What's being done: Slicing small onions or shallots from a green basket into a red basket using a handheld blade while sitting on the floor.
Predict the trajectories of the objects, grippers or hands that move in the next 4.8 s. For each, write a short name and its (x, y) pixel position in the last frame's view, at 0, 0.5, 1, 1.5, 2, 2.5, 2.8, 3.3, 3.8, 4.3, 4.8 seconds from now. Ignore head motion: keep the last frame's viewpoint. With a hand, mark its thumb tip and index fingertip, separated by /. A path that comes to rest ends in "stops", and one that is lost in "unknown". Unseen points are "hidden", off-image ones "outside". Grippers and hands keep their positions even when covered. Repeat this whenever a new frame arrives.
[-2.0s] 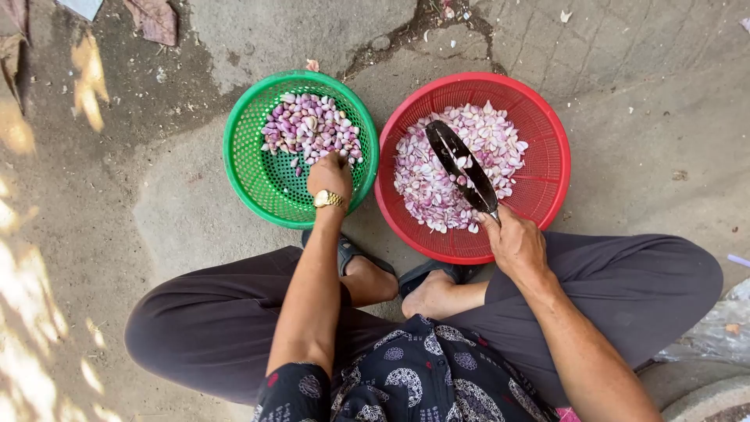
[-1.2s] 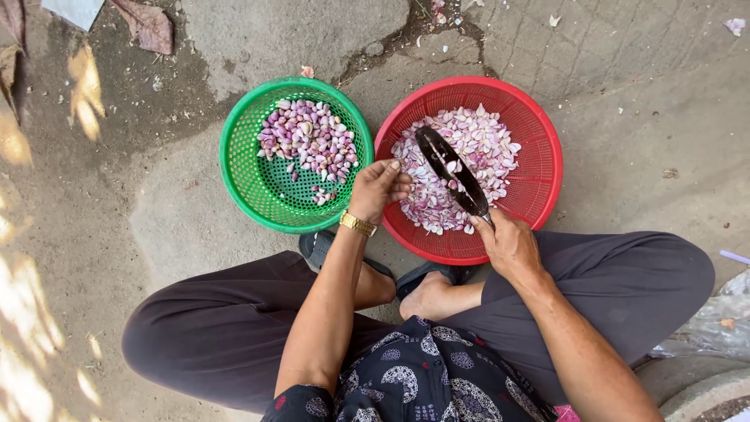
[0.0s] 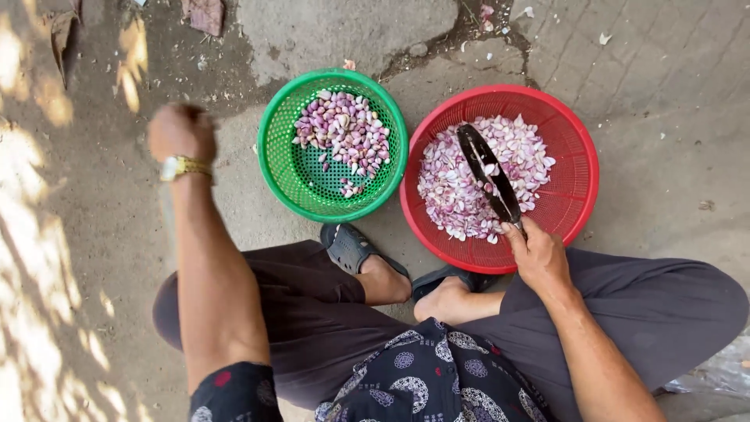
black handheld slicer blade: (489, 173) (469, 185) (471, 192) (474, 189) (491, 177) (488, 177) (488, 178) (501, 263) (496, 318) (468, 249) (465, 198)
left hand: (201, 114)/(203, 113) (417, 143)/(446, 154) (450, 166)/(453, 179) (453, 181)/(458, 182) (417, 172)/(416, 161) (352, 181)/(348, 183) (358, 185)/(350, 185) (430, 237)/(430, 228) (458, 283)/(486, 294) (445, 231)/(454, 238) (441, 187)/(447, 189)
right hand: (507, 227)/(511, 233) (499, 236)/(511, 232) (502, 239)/(515, 244) (501, 240)/(514, 244) (508, 231)/(518, 239) (504, 229)/(513, 240) (505, 228)/(514, 239) (523, 315)/(527, 307) (522, 363)/(526, 352) (494, 295)/(505, 285) (490, 247)/(503, 249)

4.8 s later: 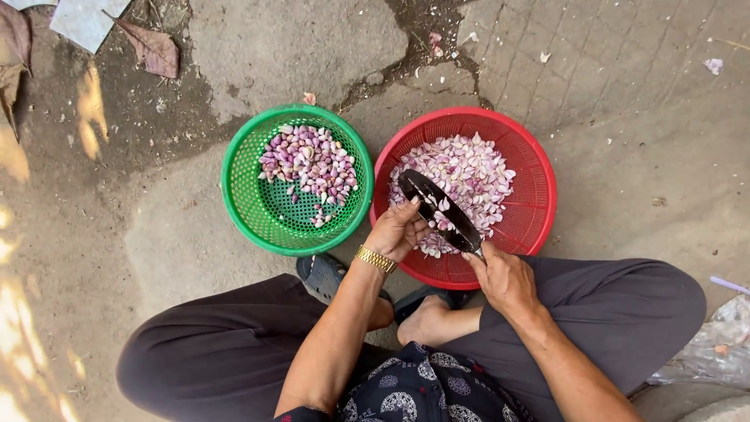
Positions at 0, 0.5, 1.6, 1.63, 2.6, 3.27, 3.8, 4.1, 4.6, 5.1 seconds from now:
black handheld slicer blade: (439, 211) (468, 190) (457, 194) (457, 196) (452, 199) (469, 184) (455, 197) (450, 198) (453, 195) (461, 190)
left hand: (415, 202)/(421, 204) (419, 200)/(419, 193) (404, 174)/(414, 172) (403, 172)/(418, 173) (428, 191)/(437, 192) (329, 191)/(326, 190) (345, 164)/(350, 163) (395, 171)/(416, 180) (428, 197)/(435, 201) (438, 207)/(440, 208)
right hand: (468, 259)/(482, 260) (490, 244)/(501, 252) (481, 247)/(493, 245) (480, 247)/(492, 244) (478, 249)/(493, 245) (485, 235)/(495, 245) (480, 244)/(489, 247) (478, 248)/(490, 244) (479, 247)/(489, 245) (483, 242)/(494, 242)

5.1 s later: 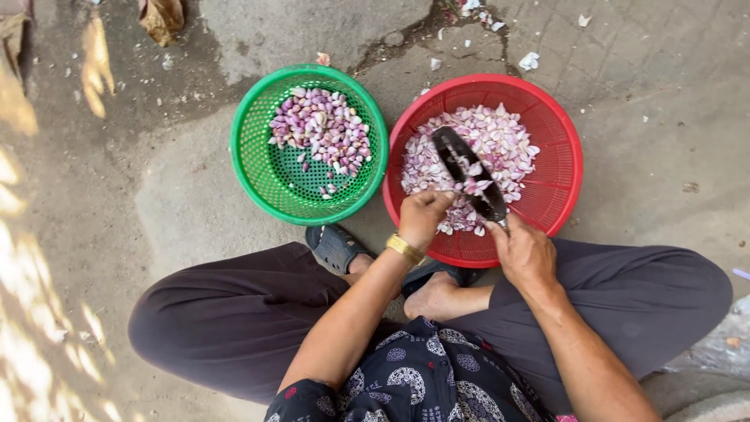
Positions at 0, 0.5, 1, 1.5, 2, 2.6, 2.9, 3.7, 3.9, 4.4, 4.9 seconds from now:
black handheld slicer blade: (469, 175) (466, 175) (451, 186) (452, 184) (447, 191) (449, 195) (453, 190) (472, 172) (470, 174) (469, 175) (448, 186)
left hand: (444, 191)/(446, 193) (344, 176)/(338, 174) (386, 154)/(388, 151) (423, 172)/(437, 180) (426, 173)/(438, 178) (430, 180)/(436, 181) (433, 179)/(440, 183) (329, 183)/(327, 182) (331, 176)/(332, 178) (335, 173)/(333, 178) (394, 155)/(418, 166)
right hand: (490, 228)/(501, 229) (485, 226)/(496, 234) (481, 232)/(491, 235) (478, 234)/(493, 236) (478, 237)/(492, 240) (479, 243)/(493, 241) (481, 242)/(496, 238) (491, 226)/(503, 232) (490, 226)/(501, 232) (491, 227)/(500, 230) (478, 236)/(490, 229)

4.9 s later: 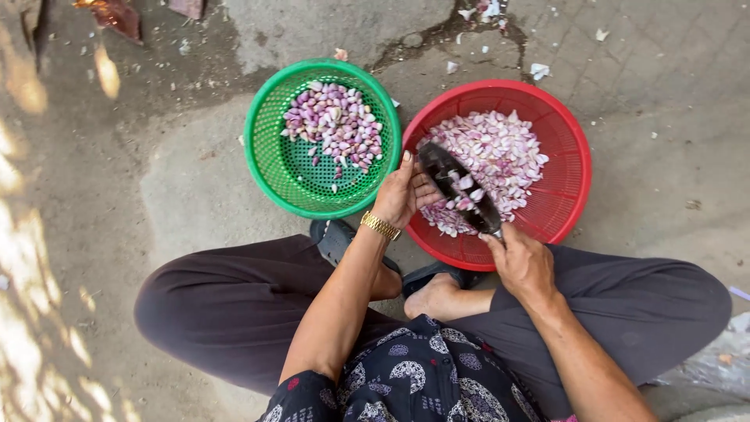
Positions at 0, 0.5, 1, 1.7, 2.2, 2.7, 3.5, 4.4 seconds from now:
black handheld slicer blade: (459, 189) (474, 178) (479, 175) (481, 175) (472, 181) (457, 193) (473, 182) (483, 174)
left hand: (410, 153)/(431, 167) (453, 187)/(460, 192) (448, 184)/(450, 185) (344, 160)/(343, 165) (424, 169)/(432, 183) (436, 176)/(442, 186) (455, 187)/(457, 193) (297, 190)/(255, 172)
right hand: (487, 240)/(498, 234) (493, 233)/(504, 234) (497, 231)/(507, 234) (496, 230)/(505, 237) (496, 233)/(504, 237) (484, 244)/(499, 238) (493, 237)/(506, 238) (497, 228)/(505, 237)

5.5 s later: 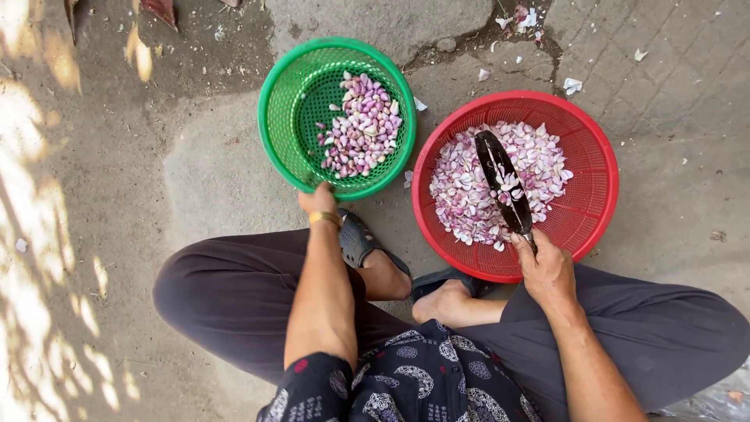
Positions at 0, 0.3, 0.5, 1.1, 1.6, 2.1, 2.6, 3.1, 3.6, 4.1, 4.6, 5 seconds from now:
black handheld slicer blade: (504, 183) (501, 185) (499, 183) (499, 183) (502, 184) (511, 184) (499, 184) (481, 203) (479, 199) (482, 199) (478, 203) (492, 194)
left hand: (330, 184)/(313, 177) (309, 178)/(298, 168) (312, 176)/(303, 168) (328, 146)/(313, 132) (366, 153)/(362, 145) (455, 174)/(462, 173) (469, 180)/(481, 187) (463, 165)/(474, 172) (461, 180)/(466, 184) (465, 184)/(469, 188) (463, 184)/(468, 187) (473, 189)/(473, 188)
right hand: (516, 239)/(521, 252) (514, 239)/(518, 250) (513, 239)/(518, 249) (515, 239)/(521, 249) (516, 239)/(522, 247) (520, 241)/(525, 247) (510, 240)/(522, 251) (502, 249)/(515, 259) (502, 250)/(514, 257) (502, 252)/(514, 257) (501, 254)/(512, 260) (506, 248)/(517, 259)

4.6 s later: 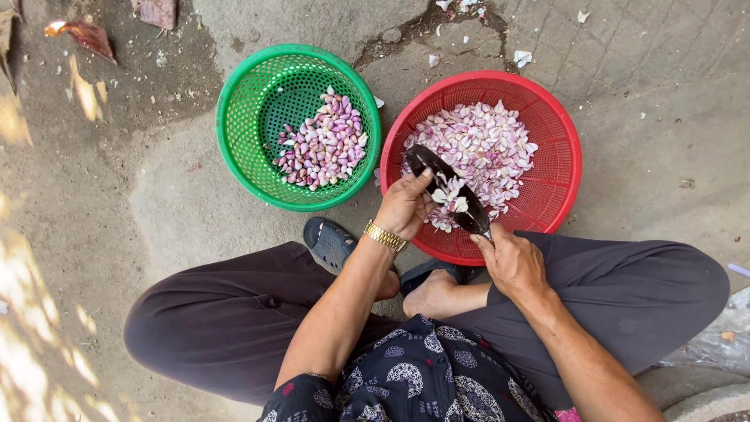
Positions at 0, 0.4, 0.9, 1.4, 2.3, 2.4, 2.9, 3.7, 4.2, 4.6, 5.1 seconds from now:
black handheld slicer blade: (448, 190) (461, 179) (468, 171) (463, 175) (454, 171) (455, 173) (452, 174) (440, 191) (455, 179) (453, 180) (449, 187)
left hand: (429, 174)/(436, 175) (440, 177)/(441, 175) (320, 156)/(322, 150) (327, 146)/(326, 146) (267, 118)/(271, 116) (317, 139)/(324, 142) (334, 157)/(334, 151) (388, 152)/(418, 157) (420, 163)/(439, 171) (426, 169)/(443, 173) (441, 177)/(452, 181)
right hand: (478, 238)/(491, 241) (482, 231)/(495, 239) (487, 223)/(499, 235) (486, 226)/(498, 233) (479, 223)/(487, 223) (477, 223)/(486, 226) (477, 224)/(485, 223) (471, 235)/(484, 231) (476, 230)/(490, 236) (480, 230)/(493, 238) (483, 226)/(495, 234)

